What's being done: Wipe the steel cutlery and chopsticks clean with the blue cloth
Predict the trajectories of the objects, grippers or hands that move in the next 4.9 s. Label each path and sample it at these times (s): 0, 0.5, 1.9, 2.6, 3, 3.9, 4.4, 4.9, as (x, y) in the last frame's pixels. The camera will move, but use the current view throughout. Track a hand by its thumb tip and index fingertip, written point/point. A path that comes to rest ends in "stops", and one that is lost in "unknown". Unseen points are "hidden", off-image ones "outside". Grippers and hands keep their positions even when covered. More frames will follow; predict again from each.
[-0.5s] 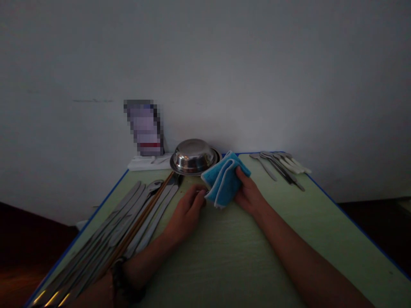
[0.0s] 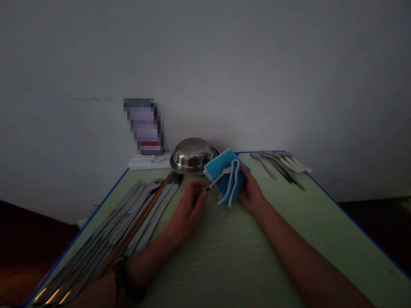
blue cloth: (226, 175) (224, 185) (227, 181) (227, 181) (233, 186) (228, 178) (231, 183) (230, 183)
steel spoon: (215, 181) (214, 196) (219, 191) (217, 190) (218, 200) (215, 194) (221, 187) (220, 187)
left hand: (206, 193)/(207, 187) (213, 201)/(217, 195) (213, 199)/(217, 204) (211, 196)/(216, 202) (217, 204)/(218, 213) (215, 199)/(214, 200) stops
right hand: (238, 164)/(230, 167) (224, 174)/(226, 171) (232, 168)/(229, 170) (232, 168)/(229, 172) (235, 166)/(230, 172) (240, 162)/(232, 169) (249, 163)/(233, 166) (242, 167)/(236, 172)

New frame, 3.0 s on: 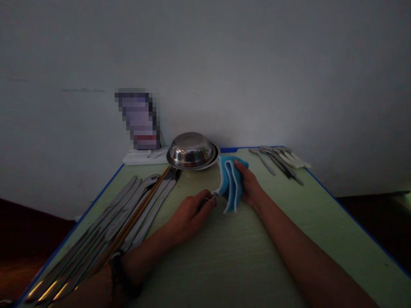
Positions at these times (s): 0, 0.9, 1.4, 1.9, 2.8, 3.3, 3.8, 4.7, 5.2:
blue cloth: (231, 181) (225, 173) (229, 178) (227, 178) (219, 173) (223, 183) (220, 181) (223, 190) (222, 189)
steel spoon: (215, 195) (213, 190) (218, 182) (217, 183) (210, 187) (210, 189) (208, 188) (208, 204) (208, 203)
left hand: (214, 199)/(215, 208) (212, 194)/(212, 196) (212, 194)/(212, 196) (212, 193)/(211, 194) (209, 192)/(212, 194) (210, 193)/(213, 196) (210, 191)/(214, 195) (195, 181)/(193, 170) (158, 143)/(142, 133)
right hand: (233, 161)/(228, 167) (239, 157)/(230, 164) (247, 158)/(231, 161) (240, 162)/(234, 167) (228, 174)/(231, 153) (226, 168)/(226, 169) (230, 164)/(235, 179) (222, 169)/(222, 173) (223, 168)/(222, 172)

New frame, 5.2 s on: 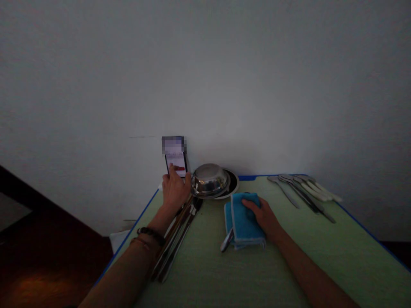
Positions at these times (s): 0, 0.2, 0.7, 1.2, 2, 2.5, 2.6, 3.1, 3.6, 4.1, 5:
blue cloth: (244, 221) (244, 221) (248, 214) (247, 213) (244, 204) (247, 212) (246, 212) (244, 204) (244, 200) (246, 198) (243, 207)
steel spoon: (231, 234) (230, 235) (238, 234) (237, 232) (233, 222) (236, 216) (236, 216) (233, 219) (241, 221) (242, 222) (245, 206)
left hand: (189, 174)/(178, 166) (190, 174)/(182, 168) (228, 229)/(225, 217) (241, 238)/(240, 238) (234, 229)/(237, 229) (232, 224)/(234, 231) (232, 224)/(234, 231) (231, 222)/(235, 231) (238, 234)/(236, 246) (238, 237)/(230, 250) (236, 229)/(232, 241)
right hand: (244, 199)/(243, 202) (243, 199)/(242, 203) (249, 195)/(246, 197) (248, 196)/(245, 198) (251, 193)/(245, 198) (249, 210)/(248, 200) (247, 207)/(245, 199) (251, 191)/(244, 194) (250, 191)/(245, 190) (255, 186)/(251, 186) (246, 196)/(243, 194)

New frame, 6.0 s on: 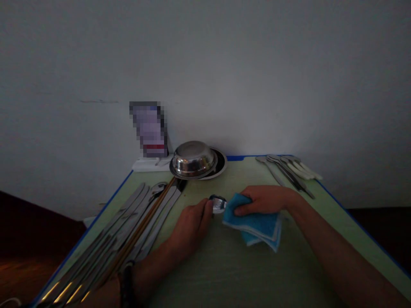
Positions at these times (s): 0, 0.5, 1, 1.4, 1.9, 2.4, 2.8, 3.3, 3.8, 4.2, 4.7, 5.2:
blue cloth: (253, 222) (259, 225) (230, 189) (231, 177) (237, 170) (216, 188) (234, 172) (261, 193) (248, 236) (270, 211) (251, 195) (231, 186)
steel spoon: (223, 206) (227, 208) (237, 218) (221, 197) (227, 200) (225, 180) (225, 199) (235, 193) (234, 197) (233, 201) (231, 200) (225, 199)
left hand: (214, 203)/(214, 216) (219, 208)/(219, 220) (210, 201)/(210, 225) (219, 207)/(217, 222) (223, 214)/(218, 231) (215, 208)/(213, 224) (221, 210)/(217, 229) (212, 201)/(212, 218) (223, 214)/(218, 229) (207, 199)/(206, 220) (222, 209)/(217, 227) (219, 203)/(216, 222)
right hand: (237, 216)/(245, 219) (241, 212)/(254, 217) (229, 173)/(231, 182) (239, 162)/(234, 164) (244, 156)/(240, 154) (222, 175)/(220, 173) (244, 158)/(241, 158) (251, 185)/(249, 184) (230, 225)/(238, 225) (253, 201)/(257, 201) (236, 179)/(246, 183) (236, 174)/(231, 180)

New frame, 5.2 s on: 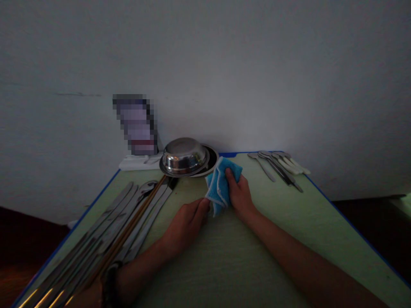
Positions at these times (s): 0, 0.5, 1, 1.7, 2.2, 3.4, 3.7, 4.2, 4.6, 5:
left hand: (209, 200)/(207, 220) (210, 205)/(208, 215) (210, 205)/(207, 218) (211, 208)/(208, 218) (212, 210)/(206, 222) (211, 207)/(207, 224) (210, 204)/(206, 223) (210, 204)/(205, 224) (208, 203)/(204, 223) (207, 200)/(203, 221)
right hand: (227, 171)/(222, 177) (223, 178)/(224, 170) (228, 170)/(223, 179) (226, 170)/(221, 176) (225, 185)/(219, 171) (223, 179)/(219, 175) (223, 177)/(221, 173) (225, 173)/(220, 175) (229, 169)/(222, 173) (220, 182)/(218, 176)

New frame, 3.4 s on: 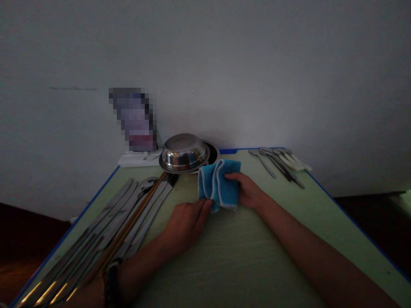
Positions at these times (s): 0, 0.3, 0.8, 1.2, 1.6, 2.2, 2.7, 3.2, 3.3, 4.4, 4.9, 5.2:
right hand: (224, 175)/(219, 171) (224, 173)/(222, 169) (226, 169)/(221, 171) (230, 165)/(223, 169) (221, 178)/(218, 172) (227, 166)/(222, 173) (226, 166)/(222, 174) (222, 172)/(220, 174) (222, 172)/(220, 174) (222, 176)/(221, 174) (226, 166)/(222, 175) (228, 165)/(228, 179)

